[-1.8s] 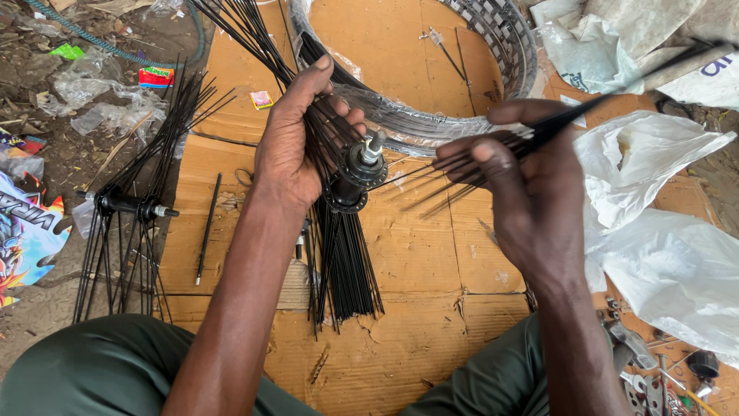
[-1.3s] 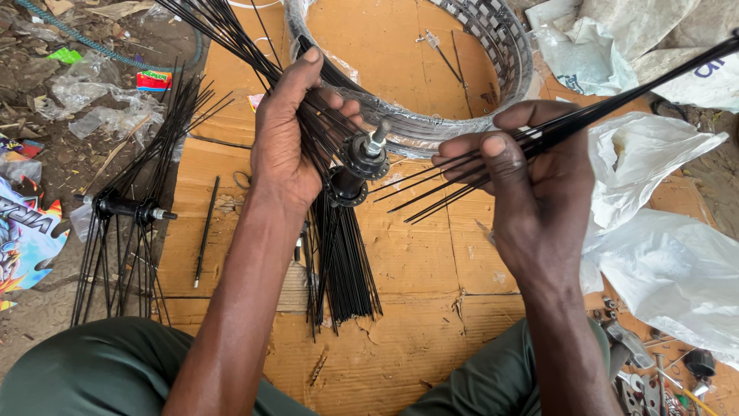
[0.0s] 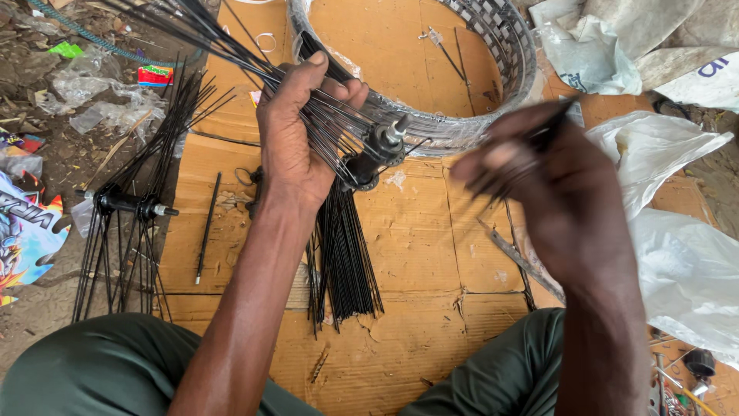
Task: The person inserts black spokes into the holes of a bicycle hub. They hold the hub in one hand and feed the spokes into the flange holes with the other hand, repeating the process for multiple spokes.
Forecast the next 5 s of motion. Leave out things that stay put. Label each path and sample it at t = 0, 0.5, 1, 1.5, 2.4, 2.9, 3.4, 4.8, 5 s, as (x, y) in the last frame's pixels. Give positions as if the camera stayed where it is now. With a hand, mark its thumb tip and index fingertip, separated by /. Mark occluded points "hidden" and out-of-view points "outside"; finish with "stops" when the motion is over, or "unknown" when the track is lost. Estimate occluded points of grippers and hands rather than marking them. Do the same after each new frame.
black bicycle hub with spokes: (372, 157) (369, 159) (373, 159) (370, 158) (375, 183) stops
small bunch of black spokes: (533, 144) (560, 130) (556, 120) (484, 176) (487, 123) (590, 125) (577, 134) (569, 125) (568, 124)
left hand: (316, 61)/(321, 78) (309, 63)/(316, 74) (318, 63)/(325, 82) (313, 60)/(320, 79) (352, 81)/(345, 93) (338, 74)/(335, 91) (336, 74)/(329, 89) (331, 71)/(325, 95) (334, 72)/(326, 96)
right hand: (487, 158)/(488, 139) (509, 133)/(529, 131) (493, 137)/(516, 122) (454, 192)/(456, 188) (446, 165)/(443, 152) (562, 125)/(587, 84) (584, 109)/(622, 87) (562, 105)/(598, 106) (555, 108)/(592, 112)

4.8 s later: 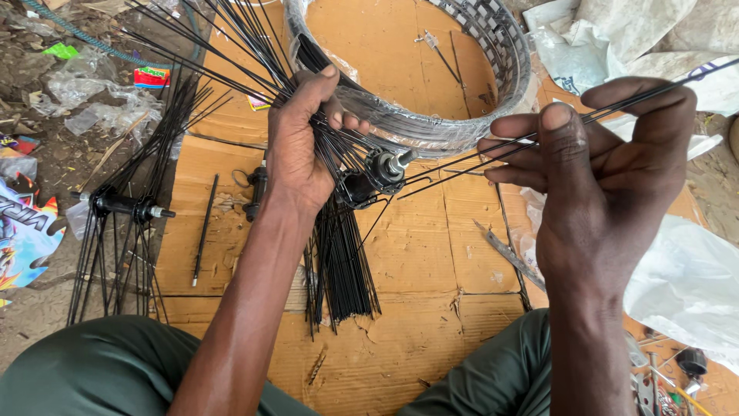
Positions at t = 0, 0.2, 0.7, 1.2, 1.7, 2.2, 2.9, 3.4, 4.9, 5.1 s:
black bicycle hub with spokes: (371, 180) (371, 182) (369, 184) (364, 187) (365, 187) (366, 178) (370, 182) (371, 191) (376, 160) (380, 158)
small bunch of black spokes: (566, 127) (564, 127) (482, 178) (567, 111) (568, 104) hidden hidden hidden hidden hidden
left hand: (329, 73)/(323, 97) (332, 74)/(324, 99) (334, 77)/(326, 98) (330, 73)/(318, 100) (330, 75)/(319, 100) (322, 70)/(314, 92) (330, 76)/(323, 96) (345, 81)/(339, 97) (312, 69)/(309, 93) (303, 77)/(309, 99)
right hand: (558, 108)/(593, 109) (552, 111)/(588, 115) (491, 145)/(488, 140) (579, 102)/(587, 108) (558, 96)/(573, 97) (444, 180)/(444, 163) (406, 202)/(408, 193) (684, 146)/(686, 121) (347, 206)/(376, 196) (344, 214)/(370, 196)

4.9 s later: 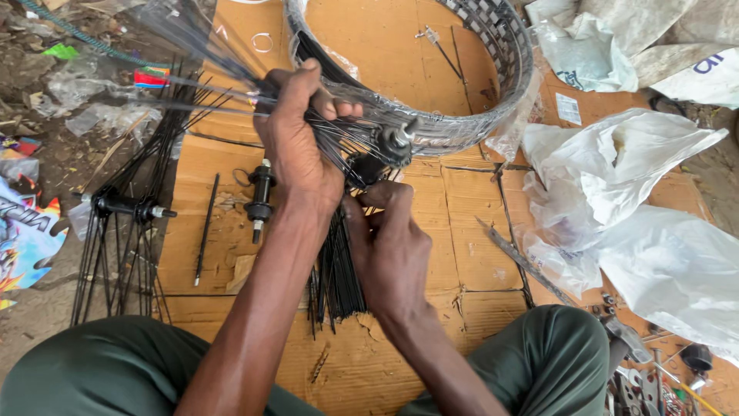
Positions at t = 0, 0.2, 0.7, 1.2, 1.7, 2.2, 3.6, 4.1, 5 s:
black bicycle hub with spokes: (376, 158) (381, 156) (357, 158) (359, 187) (363, 195) (362, 195) (362, 209) (367, 188) (363, 148)
left hand: (311, 66)/(308, 91) (302, 75)/(308, 97) (286, 42)/(290, 73) (330, 56)/(319, 86) (345, 69)/(343, 88) (347, 68)/(337, 96) (366, 87)/(361, 104) (341, 55)/(329, 84) (274, 12)/(283, 49)
right hand: (348, 204)/(377, 194) (345, 212)/(371, 194) (467, 220)/(432, 217) (706, 144)/(685, 96) (454, 181)/(453, 171) (408, 209)/(408, 201) (724, 37)/(664, 37) (517, 115)/(514, 81) (349, 278)/(331, 256)

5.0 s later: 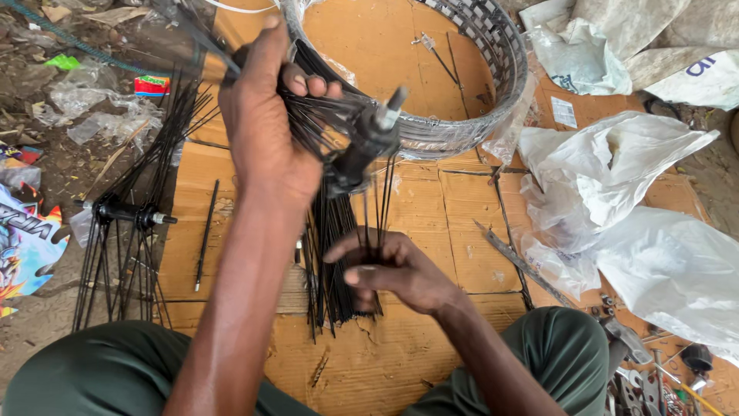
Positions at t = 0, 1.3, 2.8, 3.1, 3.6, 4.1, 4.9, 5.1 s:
black bicycle hub with spokes: (360, 153) (310, 187) (338, 182) (339, 184) (345, 182) (346, 180) (357, 164) (360, 162)
small bunch of black spokes: hidden hidden (569, 108) (548, 111) (557, 101) (552, 112) (563, 114) (539, 141)
left hand: (272, 21)/(281, 57) (272, 62)/(298, 39) (302, 70)/(304, 94) (308, 72)/(311, 93) (311, 73)/(313, 96) (312, 76)/(314, 98) (289, 69)/(300, 93) (291, 69)/(300, 92)
right hand: (349, 281)/(331, 260) (349, 222)/(364, 222) (543, 99)/(573, 69) (503, 116)/(522, 92) (529, 90)/(559, 82) (521, 113)/(548, 105) (525, 125)/(551, 86) (491, 147)/(527, 131)

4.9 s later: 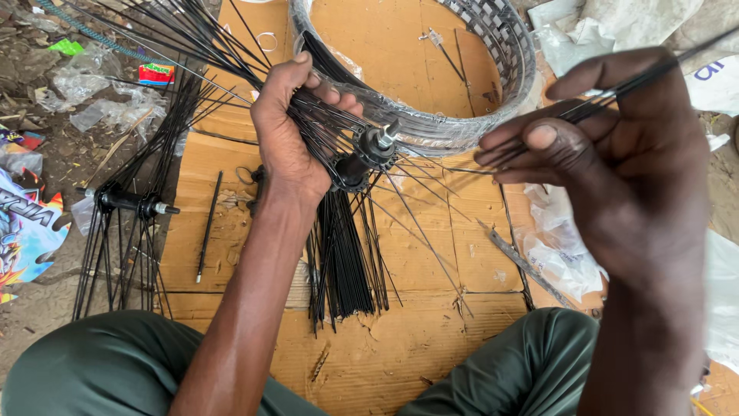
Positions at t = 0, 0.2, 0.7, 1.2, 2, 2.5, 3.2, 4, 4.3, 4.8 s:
black bicycle hub with spokes: (363, 159) (365, 158) (366, 160) (368, 165) (372, 173) (365, 185) (351, 184) (345, 178) (349, 180) (354, 179)
small bunch of black spokes: (577, 113) (550, 141) (544, 163) (546, 160) (567, 141) hidden hidden hidden hidden hidden
small bunch of black spokes: hidden hidden hidden hidden hidden hidden hidden (474, 157) (558, 120) (491, 180)
left hand: (297, 61)/(307, 85) (299, 60)/(307, 85) (302, 64)/(310, 86) (309, 66)/(316, 89) (325, 68)/(333, 90) (335, 69)/(339, 93) (324, 50)/(330, 77) (322, 60)/(325, 83) stops
right hand: (538, 124)/(566, 85) (502, 146)/(538, 130) (489, 165)/(527, 152) (468, 181)/(459, 176) (570, 125)/(577, 121) (471, 147)/(455, 141) (367, 216)/(376, 197) (463, 158)/(461, 143) (524, 112)/(558, 84) (482, 150)/(478, 135)

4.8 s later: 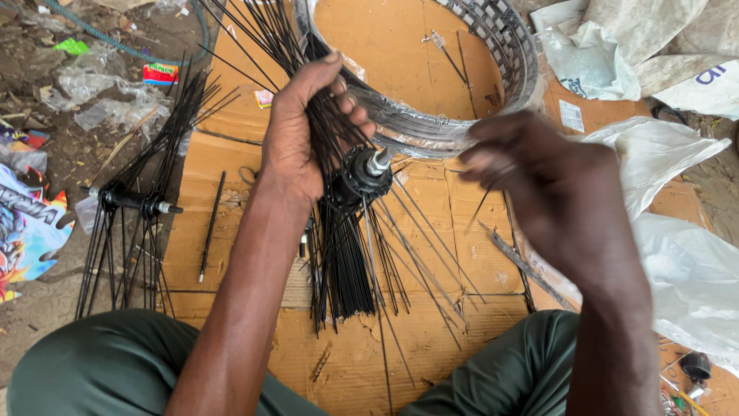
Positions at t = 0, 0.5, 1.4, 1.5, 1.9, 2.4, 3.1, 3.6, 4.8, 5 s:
black bicycle hub with spokes: (357, 180) (366, 175) (378, 177) (389, 181) (399, 158) (263, 15) (146, 191) (153, 184) stops
bare black bicycle hub: (264, 189) (264, 189) (264, 189) (264, 189) (264, 189) (264, 189) (264, 189) (264, 189) (279, 159) (296, 117)
small bunch of black spokes: (494, 183) (567, 148) hidden hidden hidden hidden hidden hidden hidden hidden
small bunch of black spokes: hidden hidden hidden hidden hidden (384, 242) (384, 242) (384, 242) (394, 230) (424, 200)
left hand: (331, 58)/(334, 84) (325, 54)/(328, 81) (329, 45)/(338, 70) (344, 44)/(348, 68) (490, 32)/(466, 48) unknown
right hand: (485, 153)/(481, 137) (537, 126)/(563, 116) (436, 214)/(430, 150) (442, 222)/(424, 157) (337, 229)/(337, 176) (257, 190)/(256, 179) (187, 345)/(175, 337) (225, 350)/(200, 324) (387, 206)/(388, 208) (418, 191)/(424, 185)

